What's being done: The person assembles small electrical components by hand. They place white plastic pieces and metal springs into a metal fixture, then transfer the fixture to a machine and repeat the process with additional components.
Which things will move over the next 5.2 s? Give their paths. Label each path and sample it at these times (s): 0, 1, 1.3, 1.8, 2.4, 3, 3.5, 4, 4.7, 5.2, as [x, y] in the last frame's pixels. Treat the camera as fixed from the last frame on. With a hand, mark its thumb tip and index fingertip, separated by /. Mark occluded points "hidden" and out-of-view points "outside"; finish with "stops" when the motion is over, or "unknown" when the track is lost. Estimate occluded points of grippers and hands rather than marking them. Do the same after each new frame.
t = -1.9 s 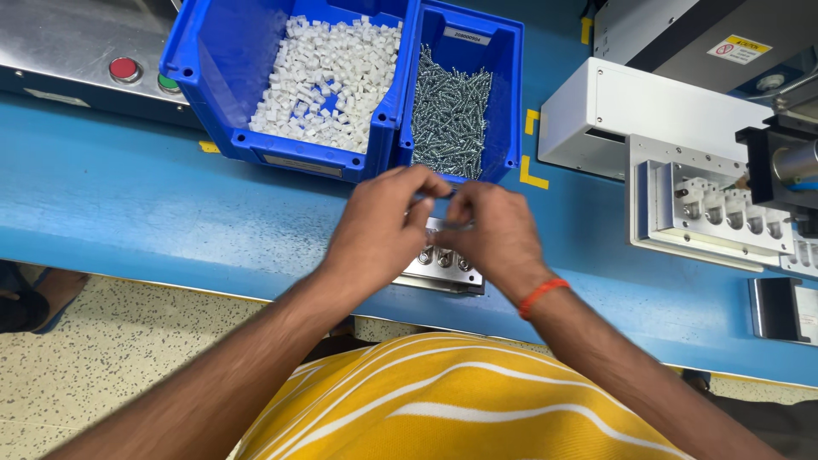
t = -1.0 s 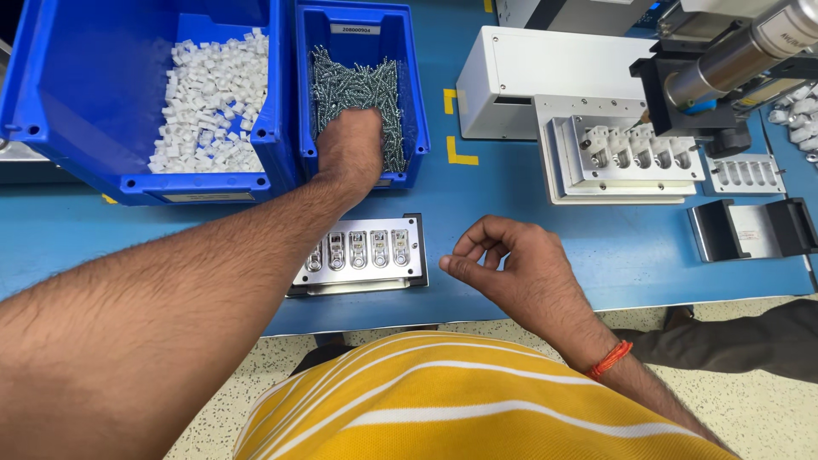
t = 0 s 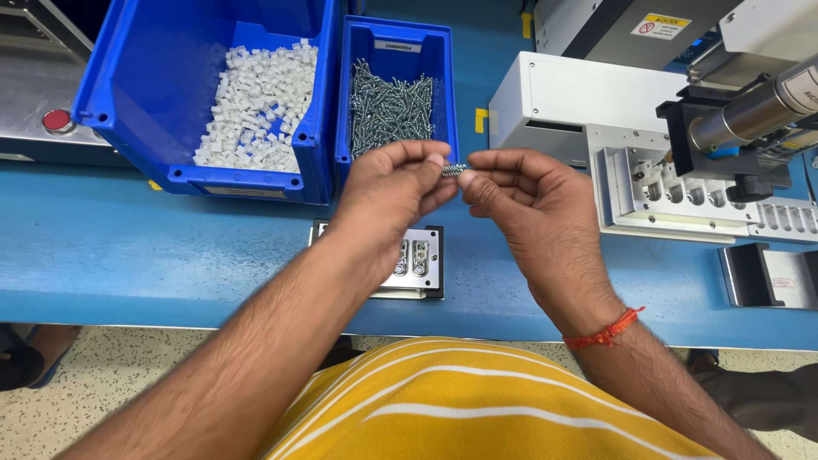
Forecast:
small metal springs: [454, 170] [473, 177] [460, 179] [390, 177] [368, 239] [343, 248] [346, 241] hidden hidden hidden
left hand: [436, 159]/[448, 153] [427, 107]/[416, 91] [456, 215]/[458, 173] [372, 174]/[386, 187] [298, 244]/[309, 247] [341, 259]/[348, 263] [296, 246]/[295, 235] [258, 138]/[264, 140] [320, 161]/[315, 134] [255, 80]/[272, 86]
right hand: [468, 183]/[470, 166] [492, 175]/[491, 160] [481, 177]/[482, 166] [403, 186]/[395, 172] [378, 248]/[377, 240] [349, 259]/[350, 246] [353, 248]/[354, 238] [353, 244]/[351, 237] [352, 244]/[358, 220] [431, 268]/[434, 257]

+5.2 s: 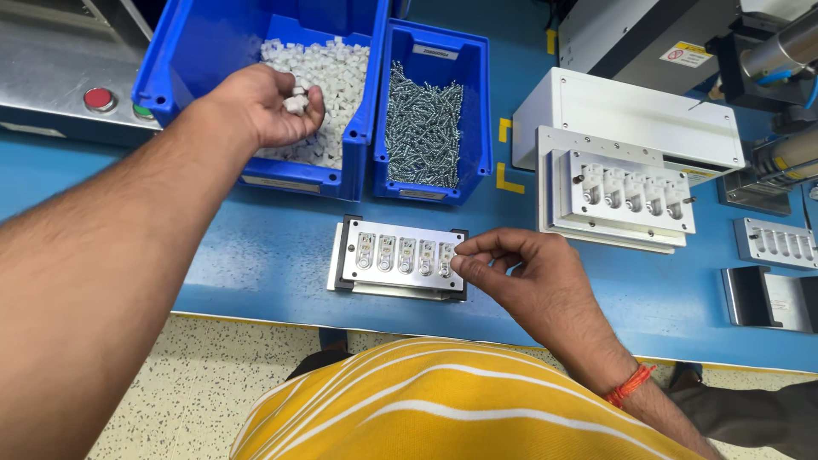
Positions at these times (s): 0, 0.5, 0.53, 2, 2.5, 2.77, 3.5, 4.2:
handful of white plastic pieces: [297, 102] [286, 98] [286, 98] [437, 246] [377, 253] [354, 276] [352, 274] [386, 268]
left hand: [291, 75]/[307, 82] [294, 54]/[307, 78] [290, 54]/[307, 77] [452, 198]/[454, 212] [387, 206]/[405, 207] [363, 233]/[381, 239] [346, 231]/[367, 241] [407, 226]/[422, 218]
right hand: [461, 269]/[462, 259] [467, 249]/[464, 240] [468, 249]/[465, 240] [479, 209]/[477, 209] [474, 227]/[469, 217] [468, 243]/[460, 238] [457, 243]/[454, 244] [429, 238]/[422, 212]

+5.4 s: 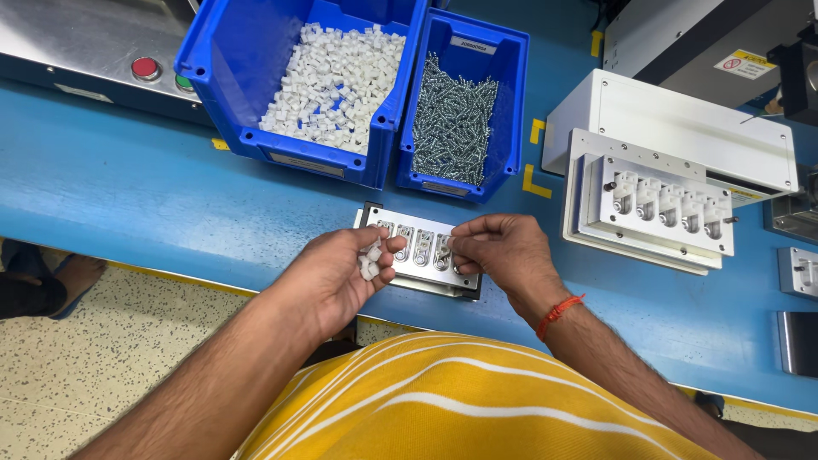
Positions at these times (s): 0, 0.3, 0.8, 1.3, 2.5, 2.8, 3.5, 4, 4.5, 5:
handful of white plastic pieces: [371, 261] [369, 262] [378, 266] [392, 262] [348, 260] [353, 264] [363, 260] [351, 267] [346, 261] [351, 259]
left hand: [378, 230]/[390, 234] [371, 231]/[386, 233] [397, 216]/[408, 226] [419, 227]/[425, 233] [366, 226]/[382, 225] [374, 214]/[382, 230] [374, 243]/[392, 233] [355, 224]/[377, 234] [359, 221]/[381, 220] [370, 214]/[378, 218]
right hand: [456, 242]/[455, 238] [451, 242]/[456, 241] [439, 236]/[442, 206] [441, 231]/[439, 219] [431, 237]/[436, 236] [430, 236]/[434, 228] [420, 229]/[419, 223] [411, 229]/[417, 229] [415, 234]/[419, 229] [383, 229]/[381, 206]

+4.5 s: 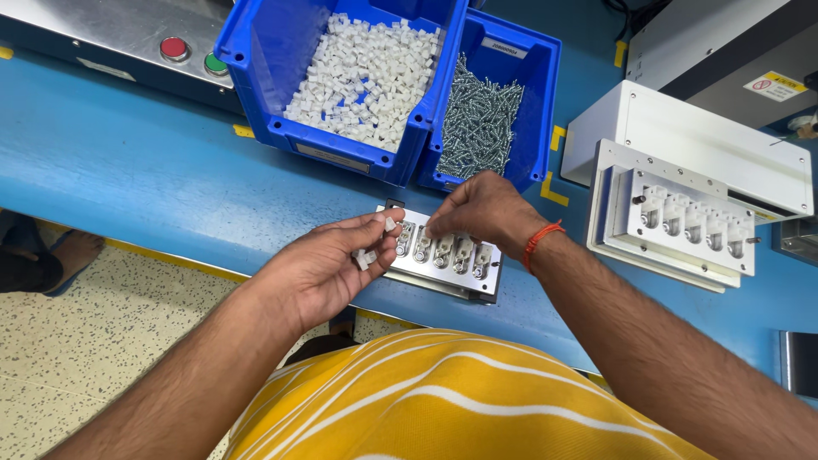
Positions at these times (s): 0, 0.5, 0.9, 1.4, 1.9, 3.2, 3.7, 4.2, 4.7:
handful of white plastic pieces: [366, 258] [371, 257] [346, 182] hidden hidden hidden hidden hidden hidden
small white switch component: hidden hidden hidden hidden hidden [404, 207] [412, 218] [394, 234] hidden
small white switch component: hidden hidden hidden hidden hidden [507, 232] [511, 250] [514, 268] [517, 284]
left hand: [382, 219]/[402, 219] [393, 212]/[400, 217] [353, 144]/[370, 143] [361, 55]/[372, 36] [374, 241]/[377, 223] [397, 184]/[409, 195] [409, 194]/[418, 208] [400, 190]/[409, 214] [444, 259]/[440, 242]
right hand: [433, 234]/[437, 230] [408, 229]/[407, 206] [433, 216]/[429, 210] [411, 226]/[415, 228] [412, 226]/[417, 222] [523, 212]/[498, 224] [508, 234]/[494, 233] [493, 242]/[485, 238] [504, 248]/[500, 254]

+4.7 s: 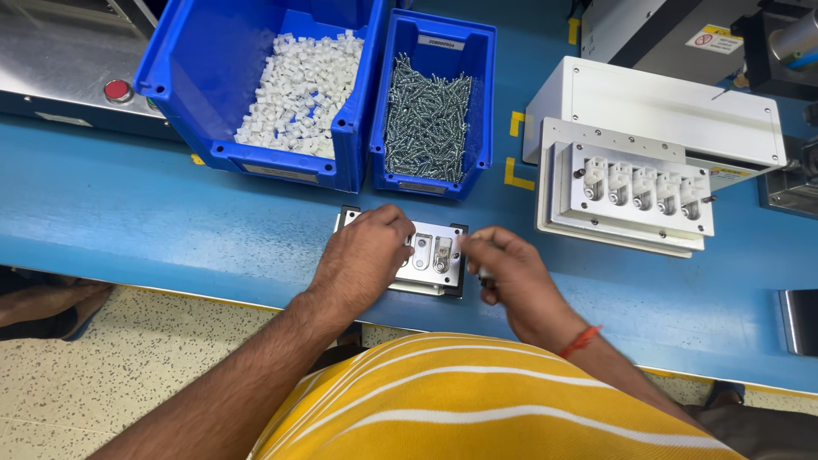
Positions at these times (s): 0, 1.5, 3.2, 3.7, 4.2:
five-slot metal fixture: [403, 249] [403, 249] [383, 249] [484, 278] outside
small white switch component: [484, 273] [261, 165] hidden hidden hidden
left hand: [410, 257]/[405, 241] [265, 147]/[289, 137] unknown
right hand: [465, 238]/[465, 245] [286, 185]/[274, 145] [395, 297]/[390, 214] [483, 337]/[492, 241] [780, 286]/[812, 216]

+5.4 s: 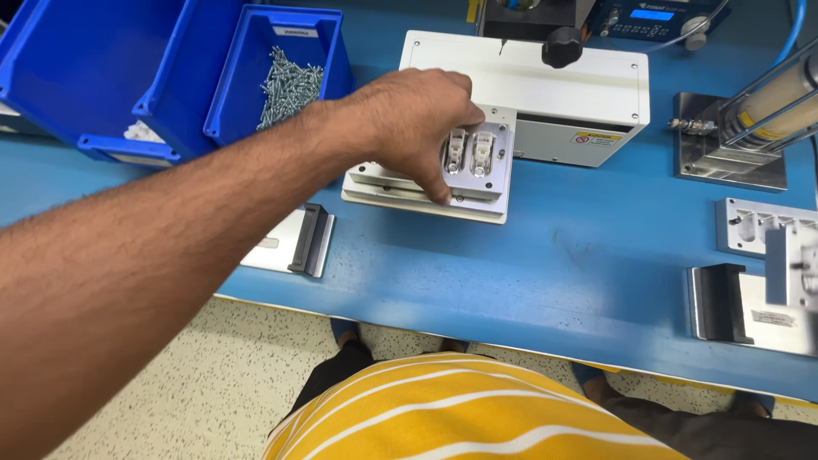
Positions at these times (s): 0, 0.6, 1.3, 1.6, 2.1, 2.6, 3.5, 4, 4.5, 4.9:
five-slot metal fixture: [437, 151] [440, 157] [348, 148] [206, 229] [228, 234] [245, 227] [253, 227] [259, 226] [251, 222] [251, 222]
five-slot metal fixture: [796, 268] [735, 168] [602, 160] [447, 140] [432, 144] stops
left hand: [441, 208]/[462, 134] [449, 212]/[459, 145] [334, 214]/[369, 108] [208, 284]/[233, 191] [229, 280]/[258, 203] [245, 268]/[279, 201] [255, 271]/[288, 202] [265, 272]/[283, 193] [333, 304]/[328, 276] [267, 239]/[266, 221]
right hand: [721, 369]/[754, 297] [698, 268]/[734, 121] [605, 245]/[622, 119] [460, 206]/[457, 101] [435, 211]/[442, 110] [438, 223]/[437, 117] [432, 222]/[434, 113] [454, 211]/[470, 122] outside outside

